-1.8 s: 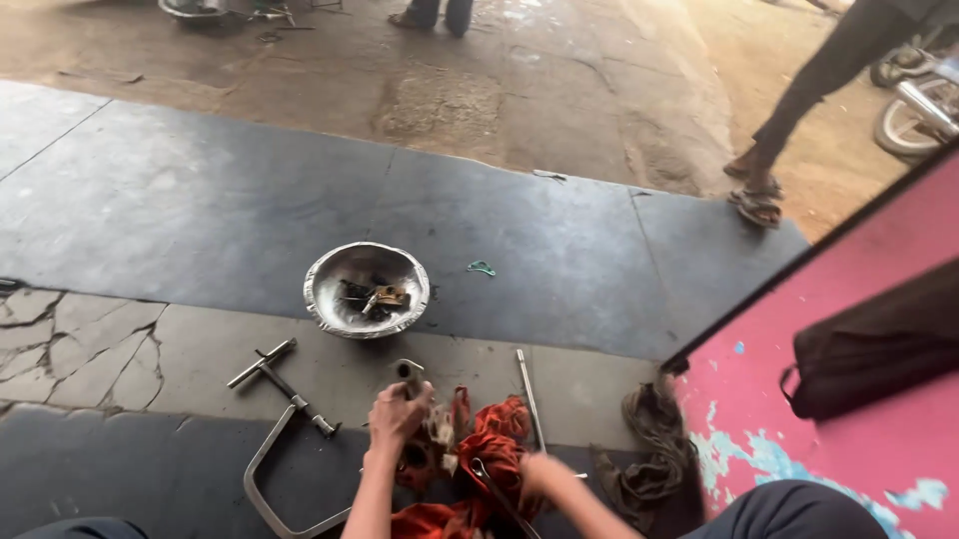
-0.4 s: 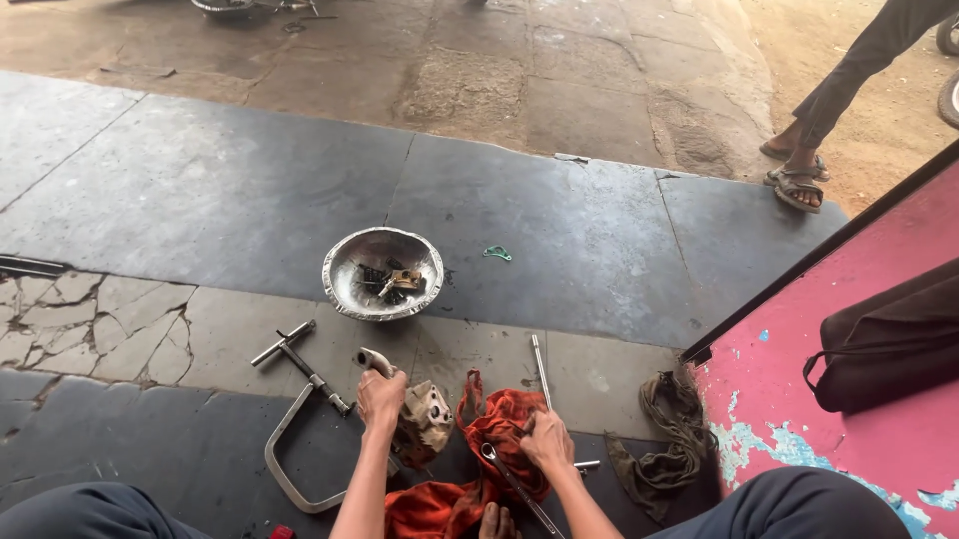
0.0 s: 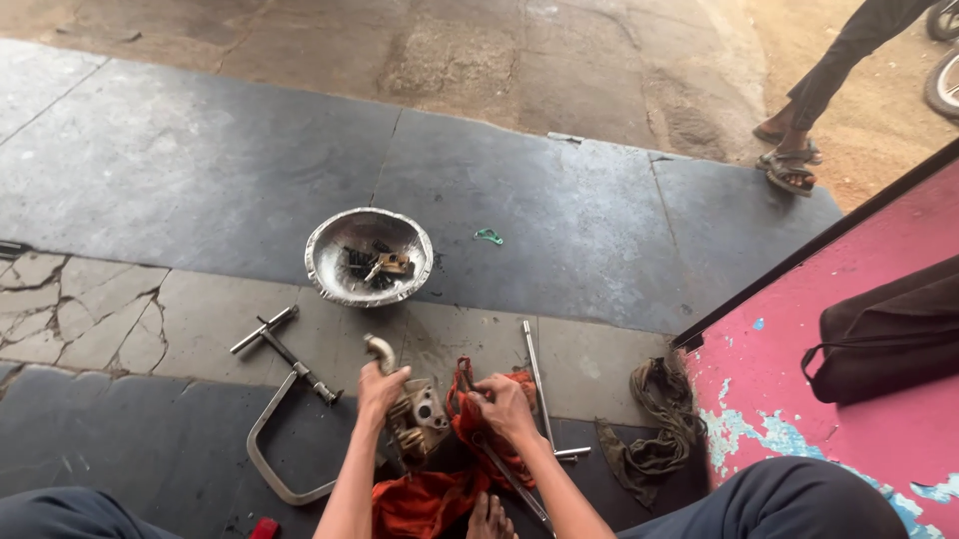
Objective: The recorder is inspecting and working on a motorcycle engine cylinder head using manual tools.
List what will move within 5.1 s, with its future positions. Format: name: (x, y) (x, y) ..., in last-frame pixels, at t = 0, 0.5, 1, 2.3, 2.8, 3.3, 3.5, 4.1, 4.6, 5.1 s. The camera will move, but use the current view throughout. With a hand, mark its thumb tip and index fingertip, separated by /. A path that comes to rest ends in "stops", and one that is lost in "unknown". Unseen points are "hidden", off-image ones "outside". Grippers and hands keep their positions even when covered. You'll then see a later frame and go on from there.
thin dark metal rod tool: (474, 395) (471, 412) (459, 422) (478, 419) (456, 421) stops
left hand: (407, 369)/(392, 373) (432, 371)/(398, 371) (432, 373)/(394, 367) (434, 374)/(393, 368) (432, 375)/(393, 370) (429, 372)/(388, 364) (432, 374)/(391, 366) stops
right hand: (472, 394)/(478, 384) (472, 421)/(469, 407) (458, 418)/(455, 411) (481, 410)/(474, 416) (457, 414)/(456, 409) (482, 433)/(485, 426) (476, 408)/(476, 406) (460, 418)/(460, 408) (463, 423)/(461, 427) (455, 415)/(454, 414)

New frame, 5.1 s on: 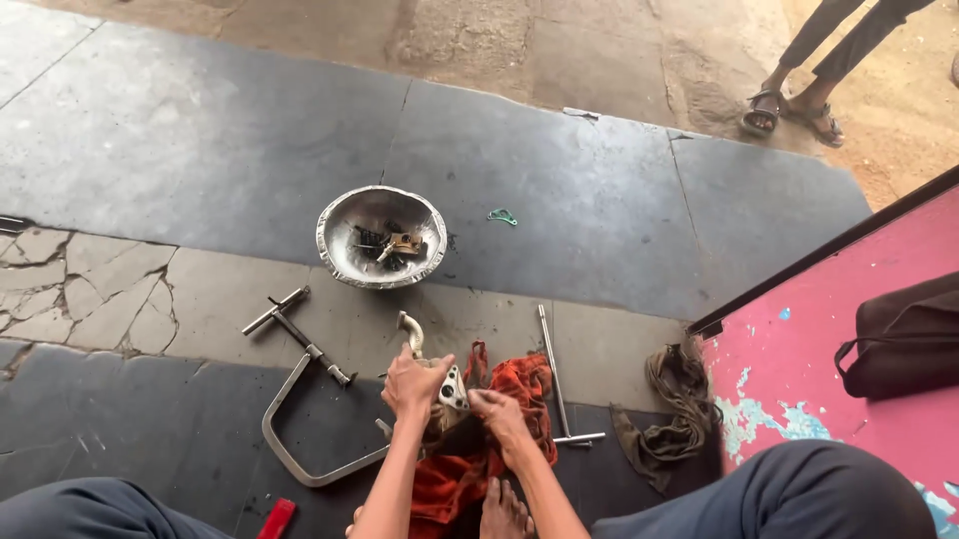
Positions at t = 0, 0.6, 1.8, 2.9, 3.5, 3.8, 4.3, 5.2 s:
motorcycle cylinder head with intake pipe: (447, 400) (444, 404) (411, 394) (416, 387) (416, 389) (415, 391) (427, 388) (434, 388)
thin dark metal rod tool: (470, 404) (473, 405) (446, 411) (456, 399) hidden hidden hidden hidden
left hand: (452, 358)/(412, 346) (459, 363)/(425, 344) (407, 353)/(389, 337) (403, 347)/(374, 340) (395, 345)/(371, 336) (392, 352)/(374, 340) (405, 347)/(391, 335) (413, 345)/(399, 337)
right hand: (473, 393)/(471, 392) (467, 400)/(465, 403) (450, 415)/(448, 410) (454, 398)/(450, 386) (453, 392)/(450, 379) (454, 390)/(451, 377) (463, 397)/(460, 381) (475, 397)/(470, 380)

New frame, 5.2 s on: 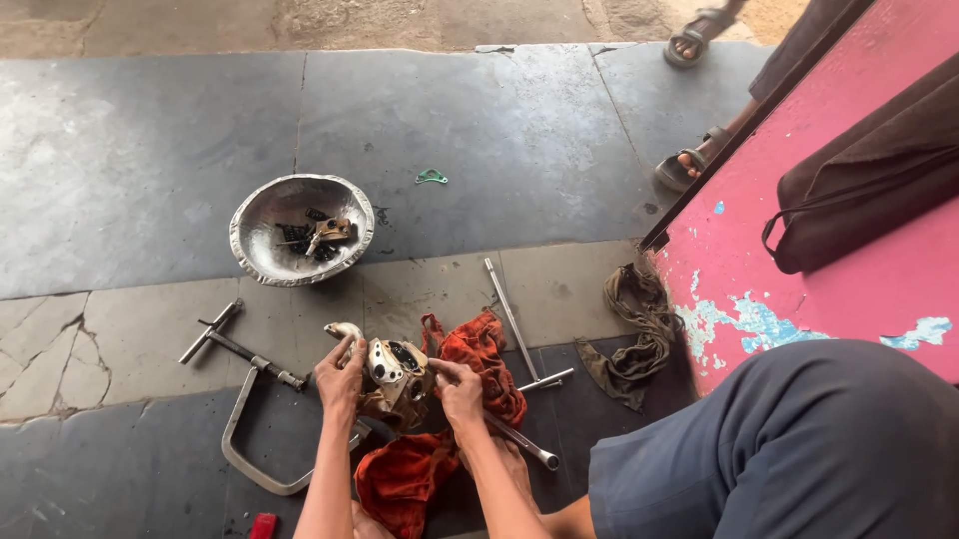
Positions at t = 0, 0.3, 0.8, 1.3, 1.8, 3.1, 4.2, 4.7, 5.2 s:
motorcycle cylinder head with intake pipe: (396, 377) (393, 376) (405, 367) (410, 370) (407, 362) (369, 361) (357, 359) stops
thin dark metal rod tool: hidden hidden (443, 381) (457, 379) (509, 380) (505, 383) (503, 382) (503, 382) (469, 371)
left hand: (363, 340)/(350, 334) (361, 340)/(355, 342) (373, 331)/(364, 336) (374, 330)/(365, 340) (370, 334)/(365, 337) (354, 318)/(348, 306) (324, 323)/(332, 317) (322, 323)/(329, 318) (325, 323)/(321, 317)
right hand: (439, 376)/(430, 361) (436, 376)/(425, 360) (451, 381)/(446, 364) (462, 378)/(464, 363) (504, 380)/(517, 378) (503, 382)/(515, 390) (502, 383)/(511, 400) (501, 382)/(511, 395) (471, 372)/(482, 355)

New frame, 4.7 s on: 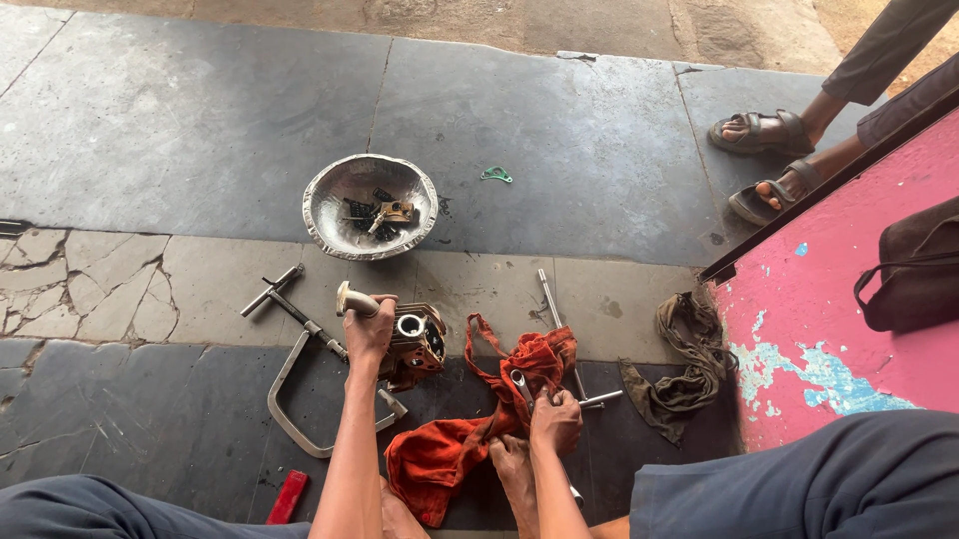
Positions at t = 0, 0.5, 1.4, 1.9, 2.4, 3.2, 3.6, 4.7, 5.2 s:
motorcycle cylinder head with intake pipe: (412, 343) (412, 338) (425, 353) (432, 338) (443, 347) (447, 348) (452, 355) (481, 267) (529, 255)
thin dark metal rod tool: (545, 388) (514, 370) (465, 340) hidden hidden hidden hidden (521, 195) hidden
left hand: (386, 302)/(391, 297) (388, 302)/(383, 295) (407, 313)/(406, 310) (418, 288)/(406, 285) (423, 299)/(419, 300) (426, 302)/(423, 308) (433, 309)/(427, 314) (409, 219)/(453, 216) (440, 254)/(464, 235)
right hand: (543, 387)/(551, 401) (516, 372)/(529, 357) (456, 334)/(464, 339) (470, 328)/(466, 315) (467, 328)/(475, 345) (469, 331)/(470, 343) (470, 334)/(471, 343) (530, 195)/(525, 168) unknown

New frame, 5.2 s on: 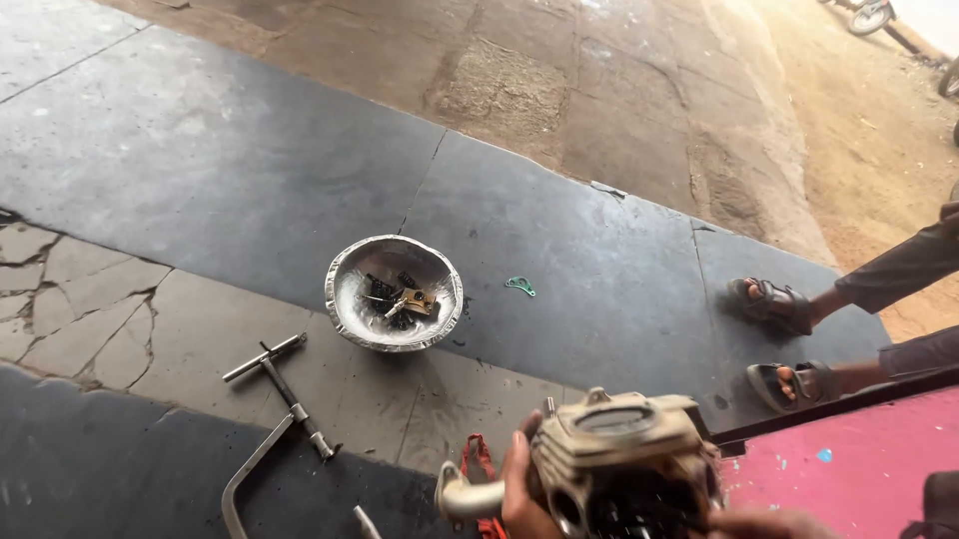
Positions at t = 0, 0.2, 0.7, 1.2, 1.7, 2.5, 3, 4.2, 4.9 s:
motorcycle cylinder head with intake pipe: (622, 467) (617, 449) (628, 471) (630, 472) (626, 472) (626, 469) (592, 453) (551, 429) (520, 425)
left hand: (510, 437)/(536, 412) (502, 430)/(530, 408) (508, 437)/(538, 412) (513, 441)/(536, 410) (508, 436)/(539, 410) (507, 437)/(537, 409) (495, 430)/(524, 397) (466, 351)/(499, 346) (443, 367)/(478, 360)

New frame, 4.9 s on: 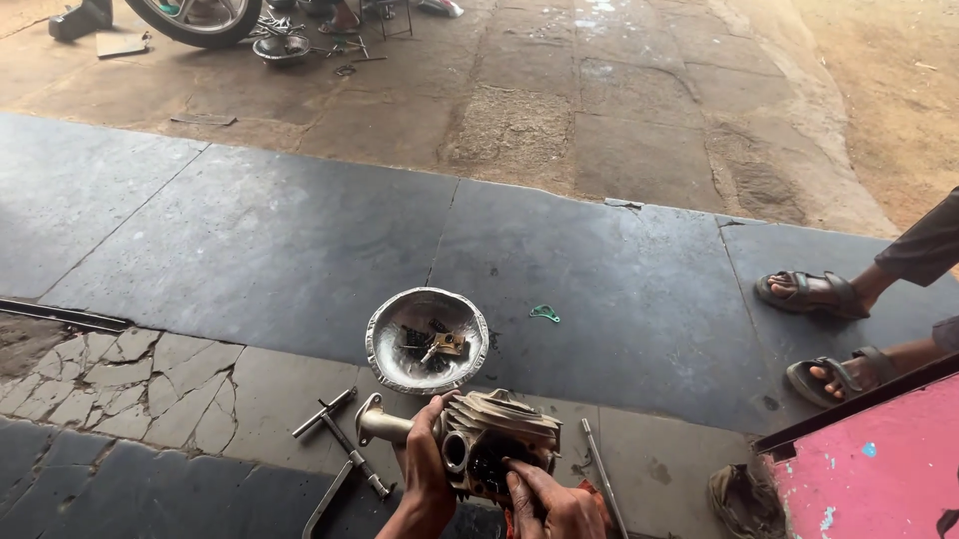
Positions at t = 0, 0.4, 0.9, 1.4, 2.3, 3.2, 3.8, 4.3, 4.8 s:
motorcycle cylinder head with intake pipe: (499, 443) (498, 443) (498, 431) (502, 438) (498, 438) (489, 439) (485, 447) (487, 450) (482, 459)
thin dark metal rod tool: hidden hidden hidden hidden hidden (567, 460) (588, 470) (598, 497) outside
left hand: (431, 400)/(464, 393) (431, 401)/(460, 394) (431, 396)/(452, 390) (438, 394)/(464, 383) (433, 395)/(452, 385) (430, 387)/(445, 378) (422, 394)/(451, 392) (423, 388)/(456, 378) (417, 388)/(453, 380)
right hand: (513, 477)/(514, 456) (519, 475)/(517, 453) (519, 477)/(515, 451) (523, 475)/(510, 462) (512, 489)/(504, 469) (602, 487)/(578, 458) (591, 477)/(590, 455) (583, 490)/(605, 483) outside

